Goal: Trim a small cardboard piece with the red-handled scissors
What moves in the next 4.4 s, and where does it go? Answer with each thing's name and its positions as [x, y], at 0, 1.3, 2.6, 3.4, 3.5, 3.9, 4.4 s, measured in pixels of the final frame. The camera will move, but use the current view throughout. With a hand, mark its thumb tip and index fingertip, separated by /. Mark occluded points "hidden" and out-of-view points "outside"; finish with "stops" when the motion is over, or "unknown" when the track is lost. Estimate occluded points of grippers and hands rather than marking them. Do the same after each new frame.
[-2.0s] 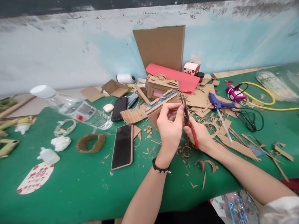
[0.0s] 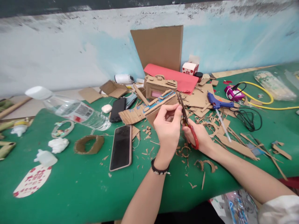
right hand: [181, 127]/[183, 129] [182, 125]/[185, 124] [182, 125]/[184, 123] [182, 123]/[186, 125] [182, 123]/[187, 126] [181, 126]/[185, 126] [181, 126]/[185, 127]

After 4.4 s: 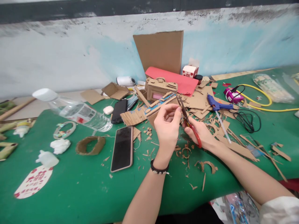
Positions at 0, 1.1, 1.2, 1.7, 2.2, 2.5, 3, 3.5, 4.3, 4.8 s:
right hand: [182, 128]/[185, 128] [181, 126]/[187, 128] [180, 126]/[187, 126] [181, 125]/[189, 124] [182, 124]/[192, 125] [182, 123]/[193, 127] [181, 125]/[189, 124] [182, 126]/[189, 125] [182, 125]/[190, 128] [182, 126]/[186, 127]

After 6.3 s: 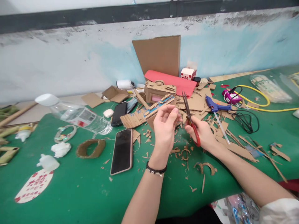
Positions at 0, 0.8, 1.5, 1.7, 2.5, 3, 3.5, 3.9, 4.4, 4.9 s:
red-handled scissors: [190, 119] [191, 119] [193, 116] [193, 116] [194, 115] [196, 112] [194, 112] [193, 112] [197, 112] [197, 111]
small cardboard piece: [179, 114] [177, 113] [182, 112] [184, 113] [187, 118] hidden hidden hidden hidden hidden
smartphone in pale pink case: [122, 151] [122, 151] [122, 151] [122, 151] [122, 151] [122, 151] [124, 145] [122, 142] [161, 164] [193, 154]
left hand: [179, 109]/[173, 108] [177, 108]/[173, 108] [181, 110]/[178, 106] [183, 111]/[181, 109] [193, 116]/[188, 116] [153, 139]/[153, 137] [134, 145]/[121, 138] [132, 142]/[110, 137] [154, 151]/[160, 137] [190, 154]/[182, 137]
right hand: [182, 126]/[187, 127] [184, 126]/[185, 125] [186, 122]/[187, 124] [186, 121]/[186, 123] [189, 116]/[189, 118] [190, 114]/[190, 116] [189, 114]/[189, 117] [189, 114]/[190, 117] [191, 113]/[191, 116] [192, 113]/[192, 116]

